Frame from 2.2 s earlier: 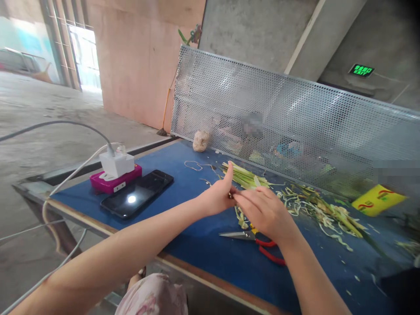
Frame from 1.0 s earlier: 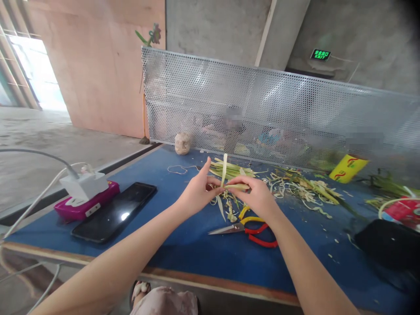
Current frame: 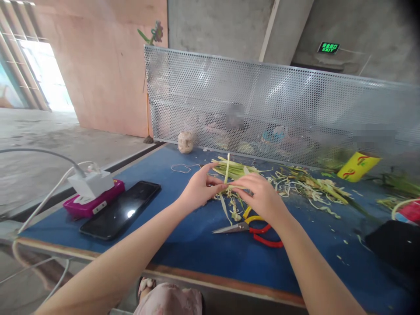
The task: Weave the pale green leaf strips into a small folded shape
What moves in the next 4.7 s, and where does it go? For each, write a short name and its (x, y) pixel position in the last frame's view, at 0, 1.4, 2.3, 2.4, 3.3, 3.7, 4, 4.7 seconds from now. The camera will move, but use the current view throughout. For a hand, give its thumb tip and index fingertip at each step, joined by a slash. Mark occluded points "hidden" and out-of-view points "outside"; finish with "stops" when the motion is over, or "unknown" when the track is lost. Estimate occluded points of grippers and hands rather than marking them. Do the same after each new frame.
pale green woven leaf strips: (226, 185) (224, 185) (232, 181) (234, 181) (238, 183) (236, 183) (232, 183) (231, 186)
left hand: (229, 187)/(220, 165) (226, 187)/(220, 165) (230, 186)/(229, 167) (228, 184)/(228, 165) (229, 193)/(235, 162) (228, 190)/(234, 156) (230, 183)/(223, 150) (227, 186)/(233, 167)
right hand: (233, 190)/(228, 187) (240, 188)/(229, 187) (236, 187)/(232, 182) (237, 186)/(231, 186) (240, 189)/(239, 192) (238, 187)/(235, 188) (235, 188)/(239, 165) (226, 190)/(221, 182)

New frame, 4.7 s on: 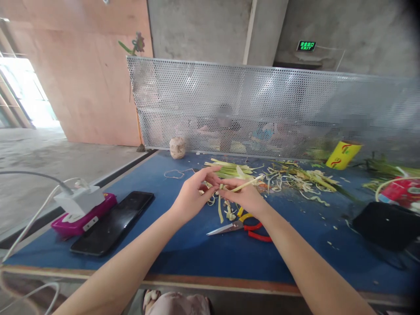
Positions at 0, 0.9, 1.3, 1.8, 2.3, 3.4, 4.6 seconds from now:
left hand: (218, 187)/(222, 169) (226, 193)/(213, 169) (224, 192)/(212, 169) (214, 176)/(194, 155) (221, 186)/(197, 159) (223, 187)/(205, 162) (218, 180)/(196, 156)
right hand: (218, 192)/(213, 185) (224, 181)/(223, 182) (225, 178)/(224, 180) (219, 185)/(219, 193) (218, 187)/(222, 177) (223, 181)/(220, 185) (215, 188)/(212, 182)

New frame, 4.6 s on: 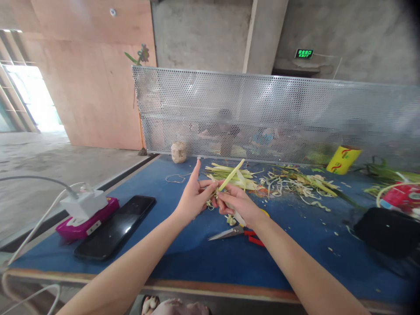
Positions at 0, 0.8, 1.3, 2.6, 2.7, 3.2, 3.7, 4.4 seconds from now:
left hand: (219, 185)/(198, 161) (218, 189)/(192, 163) (224, 198)/(208, 175) (215, 185)/(197, 161) (214, 183)/(197, 162) (220, 185)/(189, 170) (224, 191)/(200, 163) (217, 186)/(203, 164)
right hand: (215, 192)/(213, 187) (221, 185)/(219, 191) (224, 184)/(224, 187) (216, 194)/(214, 199) (216, 193)/(215, 199) (224, 184)/(221, 176) (221, 187)/(220, 174) (221, 189)/(217, 183)

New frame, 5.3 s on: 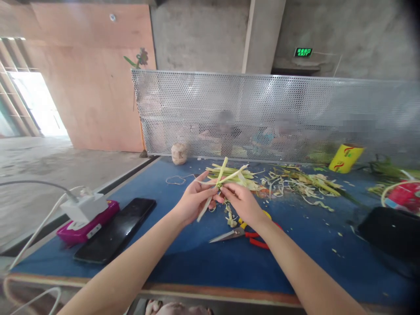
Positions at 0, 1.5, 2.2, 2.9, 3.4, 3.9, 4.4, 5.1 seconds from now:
pale green woven leaf strips: (219, 186) (220, 187) (229, 177) (222, 183) (223, 183) (218, 187) (226, 178) (218, 185)
left hand: (220, 190)/(210, 172) (218, 191)/(207, 168) (219, 197)/(197, 175) (216, 188)/(187, 168) (215, 190)/(190, 166) (217, 193)/(199, 165) (215, 190)/(195, 164) (219, 186)/(196, 173)
right hand: (221, 190)/(216, 194) (220, 191)/(213, 194) (228, 182)/(219, 176) (223, 187)/(220, 180) (222, 186)/(217, 178) (219, 191)/(214, 187) (228, 184)/(228, 182) (220, 190)/(232, 177)

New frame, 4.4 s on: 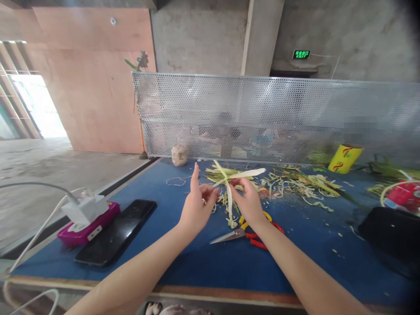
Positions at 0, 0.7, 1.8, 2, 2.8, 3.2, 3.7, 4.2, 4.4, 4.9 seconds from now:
pale green woven leaf strips: (226, 179) (218, 186) (219, 192) (219, 192) (219, 194) (220, 194) (217, 192) (218, 192) (217, 190) (214, 189)
left hand: (216, 191)/(195, 165) (219, 187)/(196, 175) (220, 192)/(201, 169) (221, 194)/(203, 171) (221, 202)/(206, 177) (220, 203)/(209, 174) (216, 195)/(203, 172) (220, 197)/(207, 173) (220, 192)/(210, 177) (215, 188)/(205, 177)
right hand: (229, 185)/(228, 182) (220, 191)/(232, 178) (223, 188)/(228, 192) (223, 190)/(225, 187) (221, 199)/(221, 202) (224, 195)/(224, 194) (226, 194)/(225, 191) (223, 197)/(220, 193) (228, 188)/(226, 186) (225, 191)/(227, 195)

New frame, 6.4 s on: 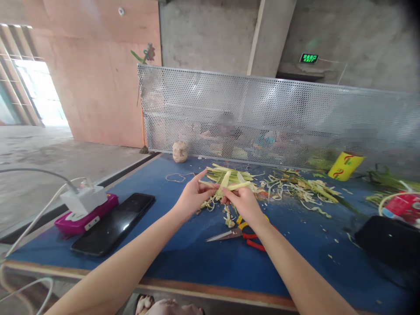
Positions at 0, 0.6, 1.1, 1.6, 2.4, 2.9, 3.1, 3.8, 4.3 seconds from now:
pale green woven leaf strips: (222, 187) (221, 187) (222, 187) (218, 188) (216, 193) (223, 191) (220, 190) (216, 194) (219, 194)
left hand: (218, 190)/(208, 170) (217, 190)/(208, 169) (219, 192)/(211, 173) (219, 191)/(205, 170) (222, 202)/(213, 176) (224, 194)/(207, 169) (221, 187)/(209, 171) (217, 187)/(207, 172) (218, 202)/(209, 174)
right hand: (222, 189)/(221, 200) (221, 189)/(223, 202) (221, 188)/(223, 201) (221, 188)/(216, 197) (219, 197)/(215, 196) (222, 191)/(224, 179) (227, 191)/(221, 192) (224, 195)/(217, 197) (227, 197)/(222, 201)

